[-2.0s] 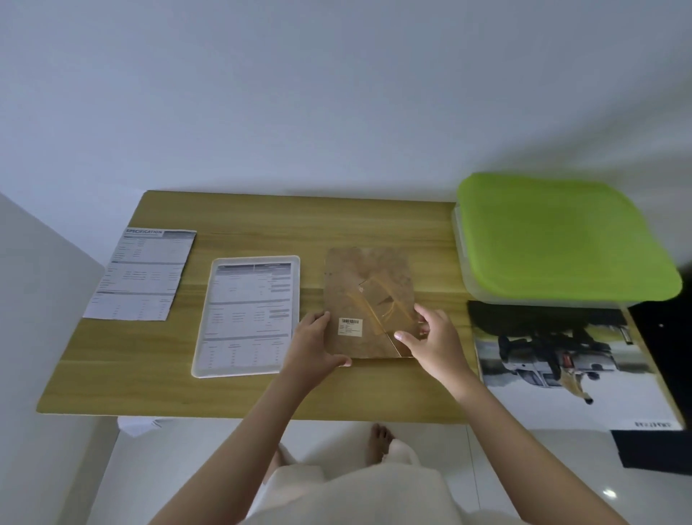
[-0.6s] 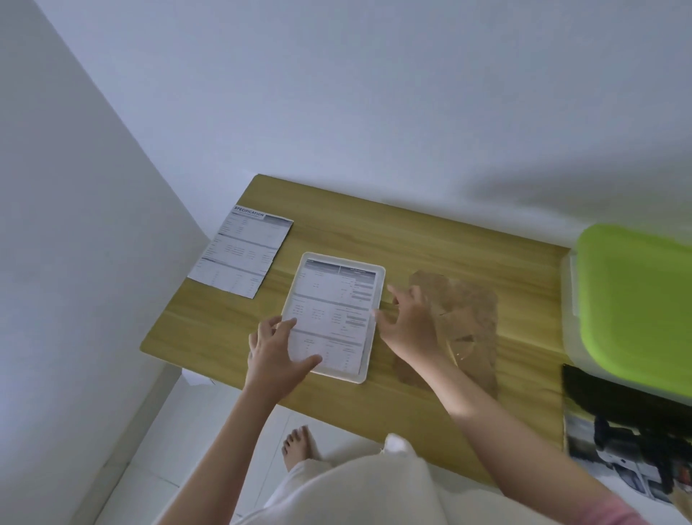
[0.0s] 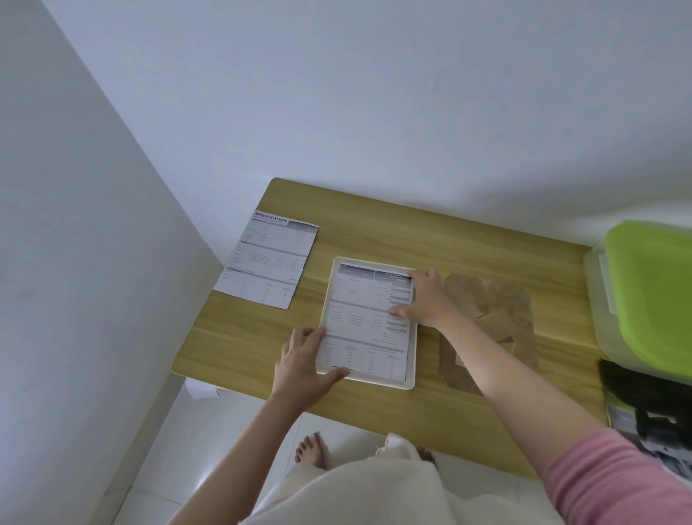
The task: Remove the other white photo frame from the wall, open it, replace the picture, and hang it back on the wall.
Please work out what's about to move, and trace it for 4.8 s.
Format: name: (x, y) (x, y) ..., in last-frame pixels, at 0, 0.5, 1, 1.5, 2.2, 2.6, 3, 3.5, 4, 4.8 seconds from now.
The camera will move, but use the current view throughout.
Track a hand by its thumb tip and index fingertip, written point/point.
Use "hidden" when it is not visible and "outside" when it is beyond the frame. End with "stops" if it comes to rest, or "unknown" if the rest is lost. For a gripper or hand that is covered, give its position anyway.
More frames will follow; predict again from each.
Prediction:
printed sheet with tables: (369, 322) (368, 321) (368, 321) (365, 321) (429, 330) (597, 439) (680, 475) (670, 442) (666, 440) (644, 432)
left hand: (349, 367)/(324, 323) (349, 366)/(324, 328) (349, 365)/(324, 327) (338, 364)/(321, 327) (375, 352)/(379, 323) (541, 463)/(537, 427) (632, 500)/(617, 459) (631, 479)/(618, 438) (631, 476)/(613, 431) (332, 311)/(322, 295)
right hand: (386, 310)/(405, 278) (386, 311)/(409, 274) (390, 307)/(407, 275) (404, 288)/(412, 269) (481, 302)/(492, 280) (644, 401)/(653, 381) outside (685, 411)/outside (684, 408)/outside (401, 280)/(403, 268)

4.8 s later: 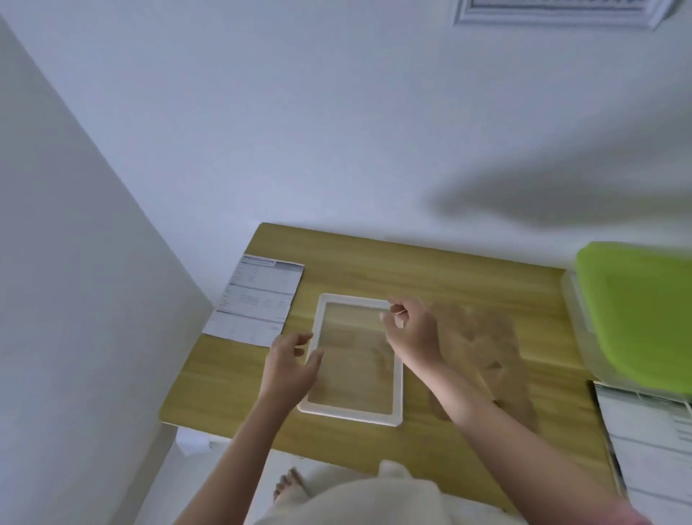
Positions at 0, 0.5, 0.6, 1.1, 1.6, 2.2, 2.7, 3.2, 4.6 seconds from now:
truck picture with specification sheet on its back: (256, 300) (256, 300) (261, 303) (261, 298) (281, 295) (359, 357) (363, 363) (355, 357) (318, 342)
left hand: (321, 350)/(312, 335) (231, 325)/(218, 303) (231, 325)/(221, 302) (229, 318)/(222, 292) (234, 313)/(235, 295) (316, 384)/(316, 360) (325, 409)/(318, 360) (310, 400)/(310, 352) (460, 408)/(431, 384)
right hand: (386, 316)/(387, 304) (287, 277)/(308, 257) (281, 284)/(307, 258) (281, 284)/(297, 262) (301, 265)/(316, 244) (382, 321)/(392, 307) (388, 331)/(404, 319) (381, 330)/(393, 318) (514, 397)/(528, 382)

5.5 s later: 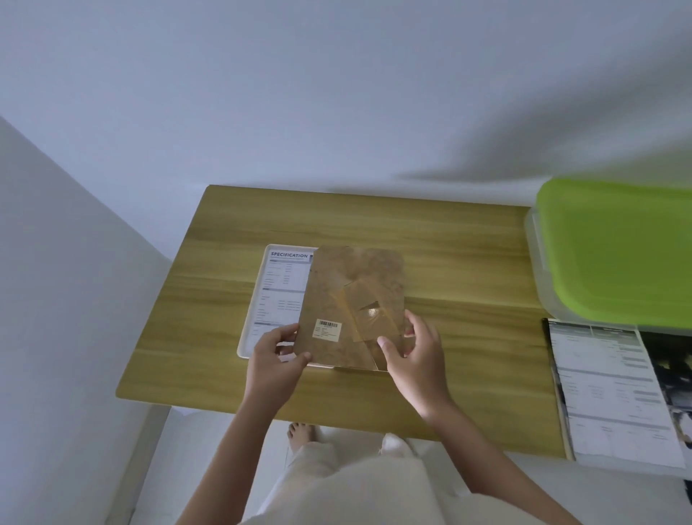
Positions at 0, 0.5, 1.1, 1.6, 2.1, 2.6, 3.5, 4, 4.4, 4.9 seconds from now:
brown backing board: (353, 307) (297, 301) (304, 301) (309, 302) (307, 302) (304, 301) (294, 241) hidden hidden hidden
small white photo frame: (290, 303) (290, 303) (290, 303) (296, 300) (294, 300) (288, 300) (253, 237) (257, 240) (276, 233) (495, 141)
truck picture with specification sheet on its back: (281, 301) hidden hidden hidden hidden hidden hidden (311, 239) (327, 235) (479, 161)
left hand: (309, 356)/(301, 327) (250, 341)/(246, 318) (253, 338)/(252, 325) (256, 340)/(268, 306) (254, 339)/(267, 304) (249, 335)/(257, 306) (259, 309)/(260, 275) (241, 274)/(238, 239) (236, 258)/(232, 218) (399, 177)/(400, 141)
right hand: (382, 336)/(405, 308) (321, 323)/(343, 300) (325, 329)/(349, 306) (325, 333)/(351, 297) (325, 335)/(342, 256) (319, 334)/(342, 265) (253, 241)/(302, 177) (320, 250)/(341, 205) (340, 245)/(361, 198) (562, 191)/(603, 148)

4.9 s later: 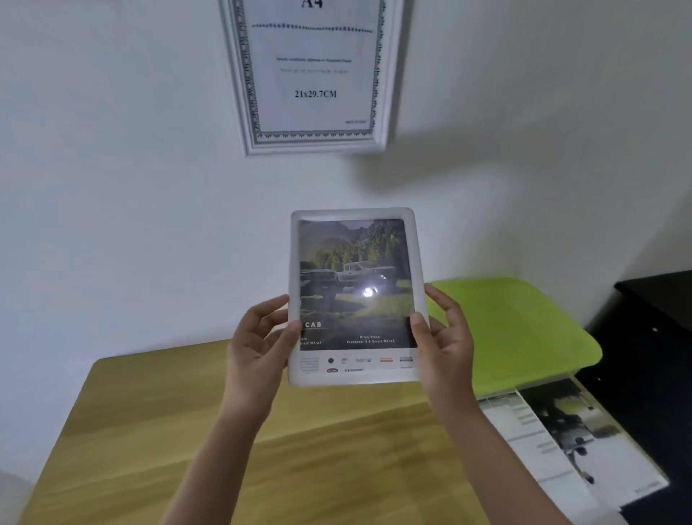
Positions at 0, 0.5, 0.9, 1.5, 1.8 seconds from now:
small white photo frame: (356, 296) (574, 72) outside outside outside
truck picture with specification sheet on its back: (356, 296) (585, 67) outside outside outside
left hand: (297, 328)/(292, 301) (531, 123)/(516, 69) outside outside outside
right hand: (410, 315)/(420, 287) (628, 107)/(658, 71) outside outside outside

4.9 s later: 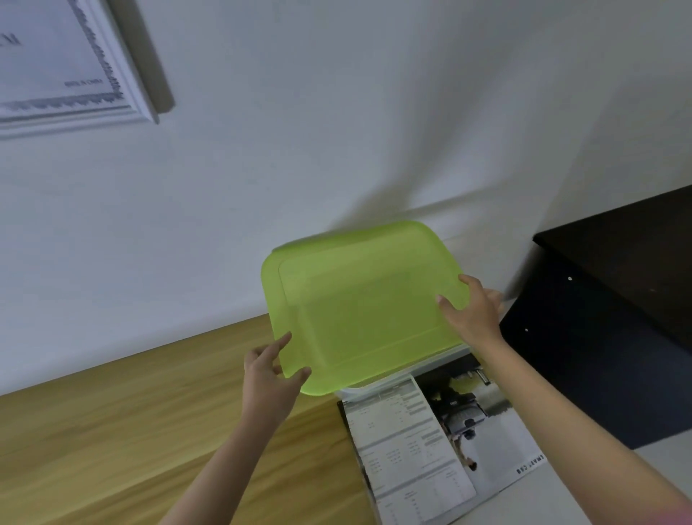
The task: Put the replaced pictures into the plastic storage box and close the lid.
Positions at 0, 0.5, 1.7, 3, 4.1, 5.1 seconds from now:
printed sheet with tables: (405, 449) (405, 449) (405, 449) (434, 464) (372, 330) (364, 334)
large Smart Cab car picture: (460, 431) (460, 431) (460, 431) (476, 443) (409, 319) (402, 318)
green plastic lid: (370, 306) (188, 400) (151, 423) stops
left hand: (310, 368)/(290, 331) (83, 492)/(74, 437) (250, 515)/(252, 469) (406, 502)/(391, 465) (348, 346)/(339, 323) (338, 357)/(321, 334)
right hand: (436, 298)/(458, 277) (274, 386)/(307, 357) (384, 508)/(409, 484) (493, 519)/(544, 494) (425, 342)/(469, 328) (400, 361)/(422, 331)

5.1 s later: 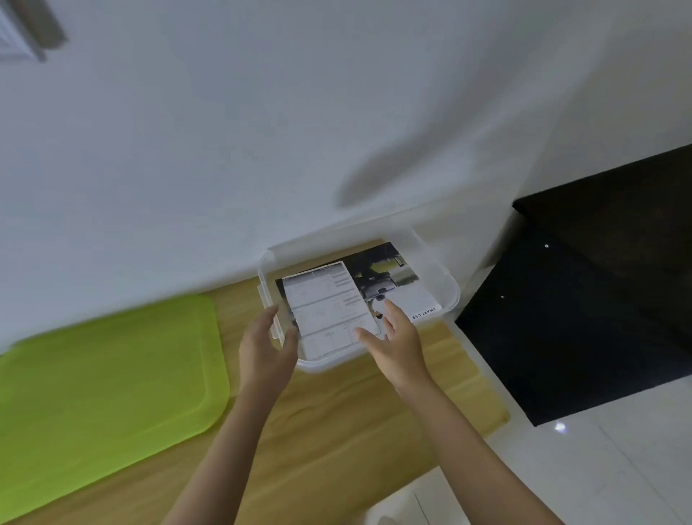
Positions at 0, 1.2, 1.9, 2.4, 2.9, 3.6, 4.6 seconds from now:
green plastic lid: (103, 398) (118, 392) (295, 302) (366, 277) (359, 287) stops
left hand: (294, 329)/(277, 305) (3, 449)/outside (202, 337)/(183, 313) (297, 301)/(274, 285) (294, 306)/(274, 291) (294, 312)/(273, 297) (290, 311)/(271, 296)
right hand: (355, 333)/(382, 301) (170, 366)/(208, 332) (354, 278)/(379, 246) (416, 254)/(433, 230) (410, 265)/(427, 244) (408, 265)/(424, 245) (414, 262)/(426, 248)

